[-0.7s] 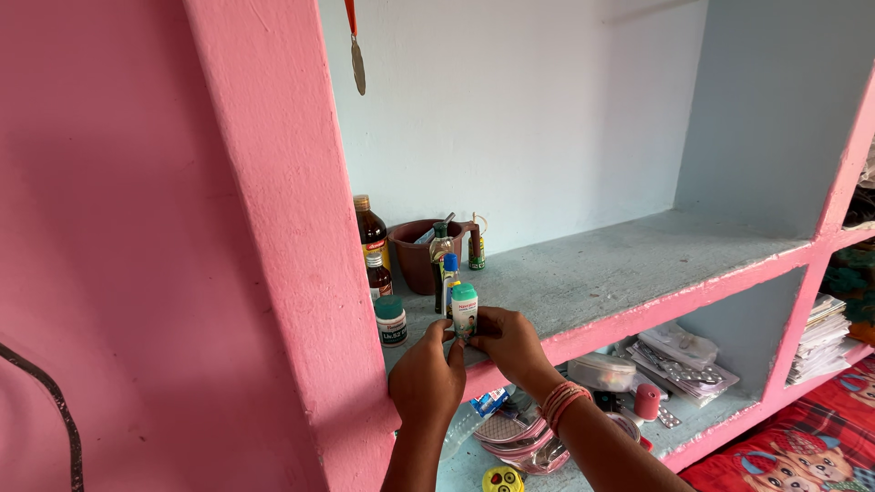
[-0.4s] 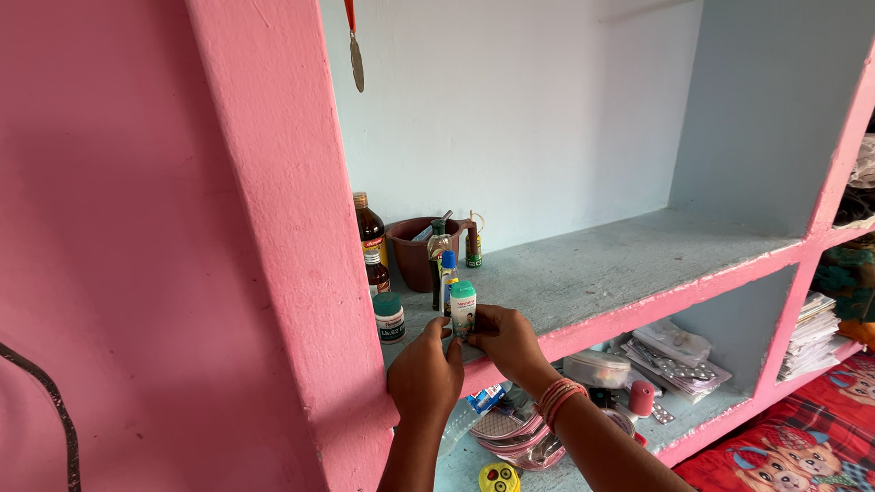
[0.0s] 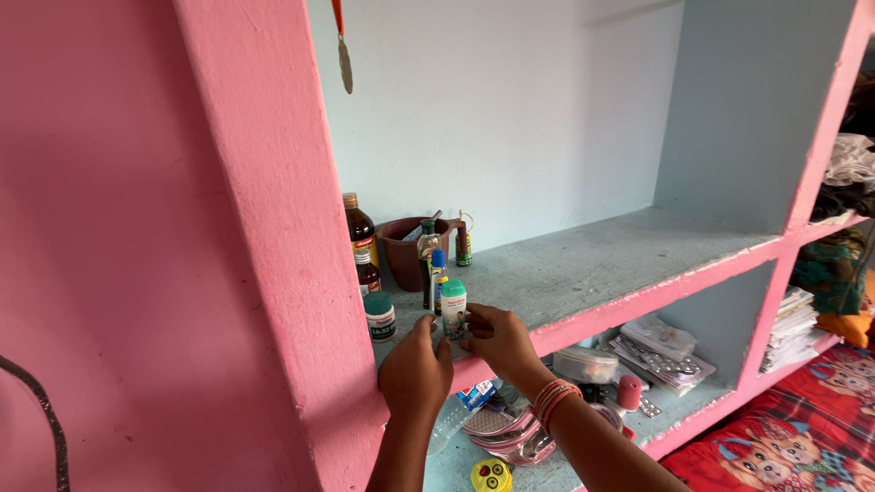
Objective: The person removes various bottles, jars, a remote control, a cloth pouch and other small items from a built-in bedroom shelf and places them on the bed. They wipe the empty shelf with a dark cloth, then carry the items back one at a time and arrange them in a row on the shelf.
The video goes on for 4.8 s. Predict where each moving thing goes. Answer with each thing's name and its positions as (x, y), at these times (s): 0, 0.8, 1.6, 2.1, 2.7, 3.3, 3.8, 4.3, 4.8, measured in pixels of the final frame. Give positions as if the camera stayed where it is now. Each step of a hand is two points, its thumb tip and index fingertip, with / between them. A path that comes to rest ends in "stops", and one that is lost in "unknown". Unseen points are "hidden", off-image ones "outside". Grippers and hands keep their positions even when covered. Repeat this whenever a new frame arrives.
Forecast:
jar with green lid: hidden hidden outside outside outside outside outside (735, 429) (583, 304)
white jar with purple lid: hidden hidden outside outside outside outside outside (861, 487) (634, 318)
left hand: (446, 340)/(431, 318) (677, 470)/(680, 446) outside outside outside outside outside (762, 434)/(723, 400) (610, 312)/(572, 279)
right hand: (465, 344)/(464, 307) (683, 464)/(681, 443) outside outside outside outside outside outside/(861, 456) (643, 318)/(653, 289)

